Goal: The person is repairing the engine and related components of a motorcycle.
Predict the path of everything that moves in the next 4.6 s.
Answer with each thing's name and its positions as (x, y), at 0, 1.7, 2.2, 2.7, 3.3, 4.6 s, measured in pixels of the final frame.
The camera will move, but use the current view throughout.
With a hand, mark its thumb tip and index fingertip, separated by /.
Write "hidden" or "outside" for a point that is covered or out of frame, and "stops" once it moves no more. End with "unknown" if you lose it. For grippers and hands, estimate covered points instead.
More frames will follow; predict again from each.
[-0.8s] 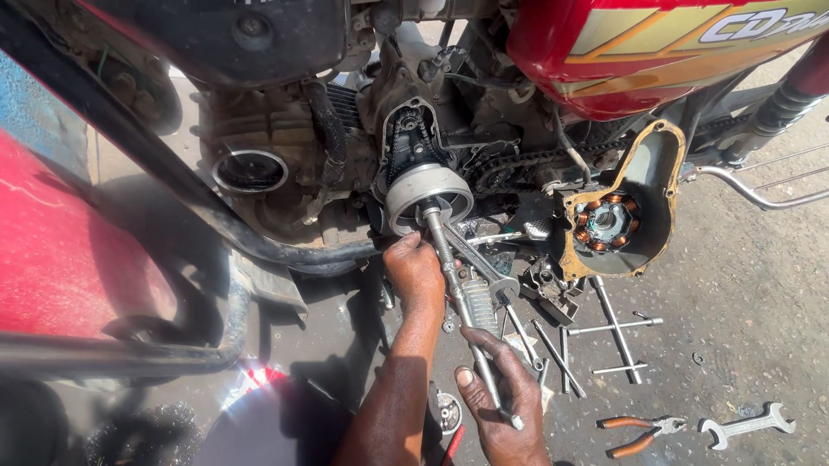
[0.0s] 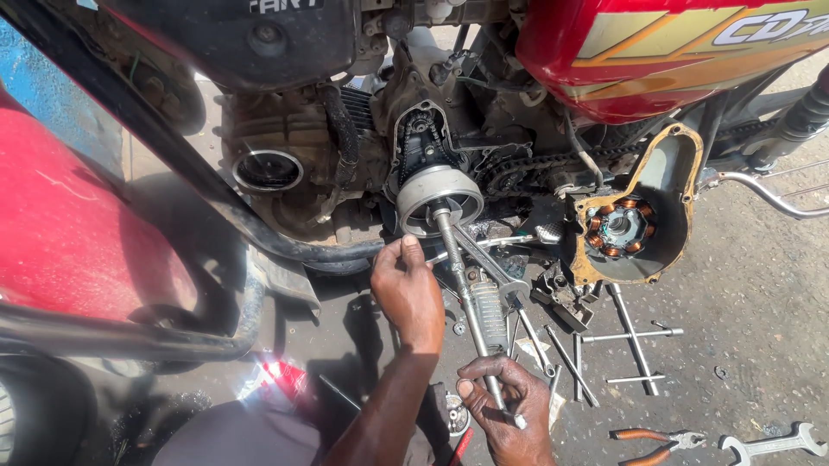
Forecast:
long T-handle socket wrench: (469, 311) (455, 302) (450, 301) (468, 302) (477, 314) (462, 298)
left hand: (410, 238)/(416, 241) (607, 399)/(580, 390) unknown
right hand: (462, 385)/(466, 376) (522, 436)/(519, 404) (477, 408)/(517, 401) (480, 434)/(477, 420) (506, 393)/(504, 328) (529, 428)/(532, 424)

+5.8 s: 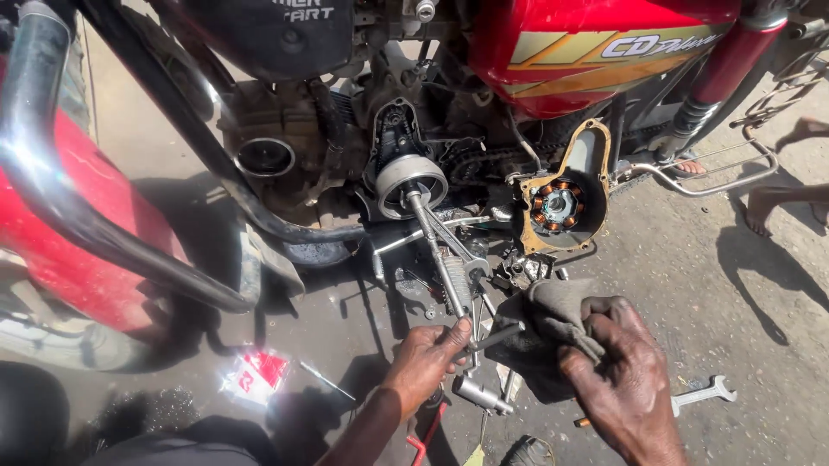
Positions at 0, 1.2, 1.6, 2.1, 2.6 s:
dirty grey rag: (551, 326) (490, 412) (490, 412) (490, 408) (496, 406)
left hand: (467, 322)/(466, 356) (450, 322)/(450, 324) (448, 311)/(448, 347) (448, 312)/(448, 348) (458, 340)/(446, 301)
right hand: (571, 352)/(573, 345) (446, 322)/(469, 341) (450, 322)/(466, 332) (457, 328)/(473, 335) (450, 321)/(482, 337)

